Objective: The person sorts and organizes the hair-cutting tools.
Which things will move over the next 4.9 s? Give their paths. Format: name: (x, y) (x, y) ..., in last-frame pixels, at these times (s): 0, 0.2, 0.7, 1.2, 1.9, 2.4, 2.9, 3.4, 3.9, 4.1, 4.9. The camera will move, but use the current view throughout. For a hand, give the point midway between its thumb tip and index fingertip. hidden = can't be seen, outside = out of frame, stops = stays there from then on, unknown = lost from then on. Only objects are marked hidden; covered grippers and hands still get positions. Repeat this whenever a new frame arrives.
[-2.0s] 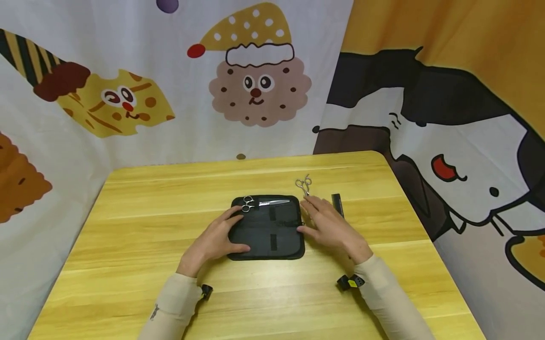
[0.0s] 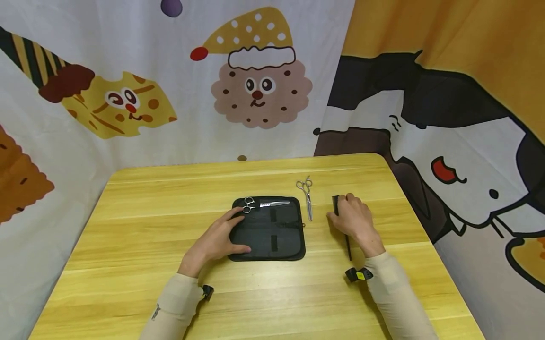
silver thinning scissors: (307, 196) (307, 196) (308, 196) (311, 195) (313, 196) (307, 194) (296, 190) (283, 195) (273, 201) (272, 202) (267, 209)
right hand: (336, 208) (321, 205) (308, 206) (321, 205) (324, 212) (312, 204) (298, 202) (285, 208) (278, 214) (277, 215) (270, 221)

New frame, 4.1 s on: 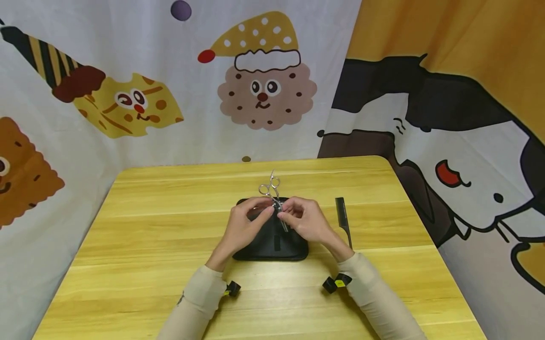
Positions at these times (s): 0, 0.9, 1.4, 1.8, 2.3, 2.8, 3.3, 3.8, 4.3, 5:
silver thinning scissors: (276, 202) (271, 208) (266, 206) (269, 206) (270, 206) (269, 210) (273, 217) (278, 222) (278, 222) (278, 218)
left hand: (275, 206) (273, 210) (270, 206) (270, 207) (272, 210) (275, 215) (278, 220) (282, 229) (279, 226) (267, 214)
right hand: (281, 215) (274, 221) (279, 214) (283, 207) (284, 204) (281, 207) (282, 212) (285, 219) (285, 218) (293, 212)

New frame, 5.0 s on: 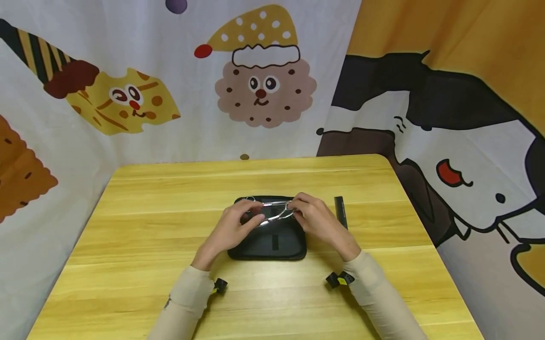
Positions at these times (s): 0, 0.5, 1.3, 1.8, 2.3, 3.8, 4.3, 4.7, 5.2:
silver thinning scissors: (276, 217) (288, 210) (305, 209) (307, 213) (303, 213) (277, 214) (271, 215) stops
left hand: (265, 213) (254, 222) (251, 236) stops
right hand: (292, 212) (309, 208) (325, 210) (326, 213) (321, 214) (298, 210) (291, 212) (287, 211) (286, 212)

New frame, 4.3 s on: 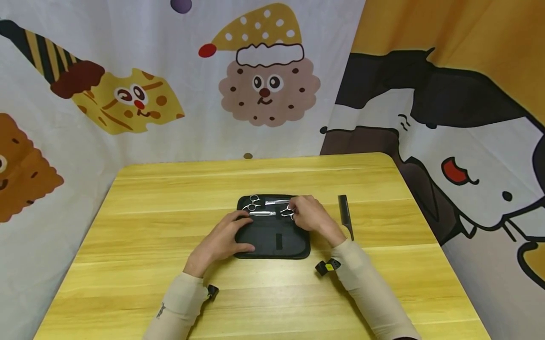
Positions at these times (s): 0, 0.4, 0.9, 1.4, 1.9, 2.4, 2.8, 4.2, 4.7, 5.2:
black tail comb: (347, 218) (347, 218) (347, 218) (347, 218) (347, 218) (347, 218) (348, 222) (353, 213) (336, 203) (314, 198)
right hand: (295, 210) (291, 210) (290, 211) (305, 205) (333, 206) (348, 205) (348, 213) (348, 207) (333, 197) (314, 193)

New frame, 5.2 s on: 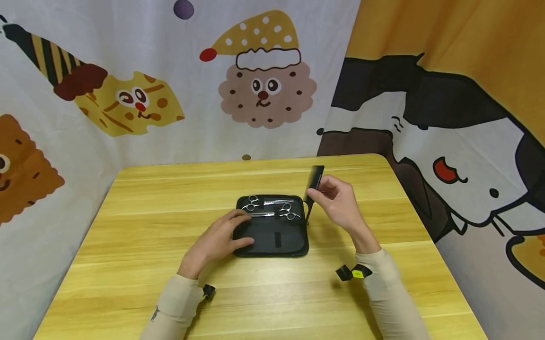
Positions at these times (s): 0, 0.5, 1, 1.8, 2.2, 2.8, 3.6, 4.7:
black tail comb: (312, 193) (302, 194) (290, 196) (288, 201) (289, 201) (287, 205) (285, 209) (259, 221)
left hand: (253, 229) (263, 221) (268, 218) (277, 225) (276, 221) (275, 222) (269, 224) (236, 230)
right hand: (311, 192) (302, 195) (299, 198) (294, 204) (294, 205) (291, 209) (289, 209) (302, 231)

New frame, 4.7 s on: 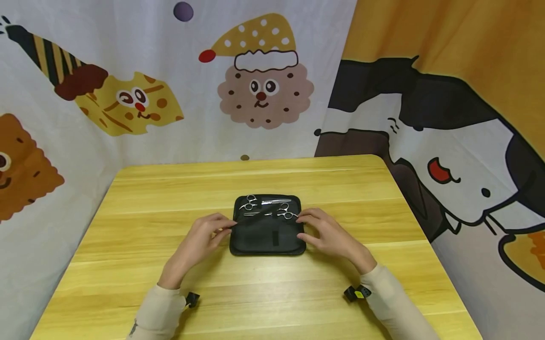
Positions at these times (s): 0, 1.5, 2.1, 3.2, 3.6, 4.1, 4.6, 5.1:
black tail comb: (255, 217) (237, 241) (243, 242) (270, 238) stops
left hand: (234, 229) (216, 244) (223, 246) (248, 236) (254, 236) (254, 238) (256, 237) (255, 226)

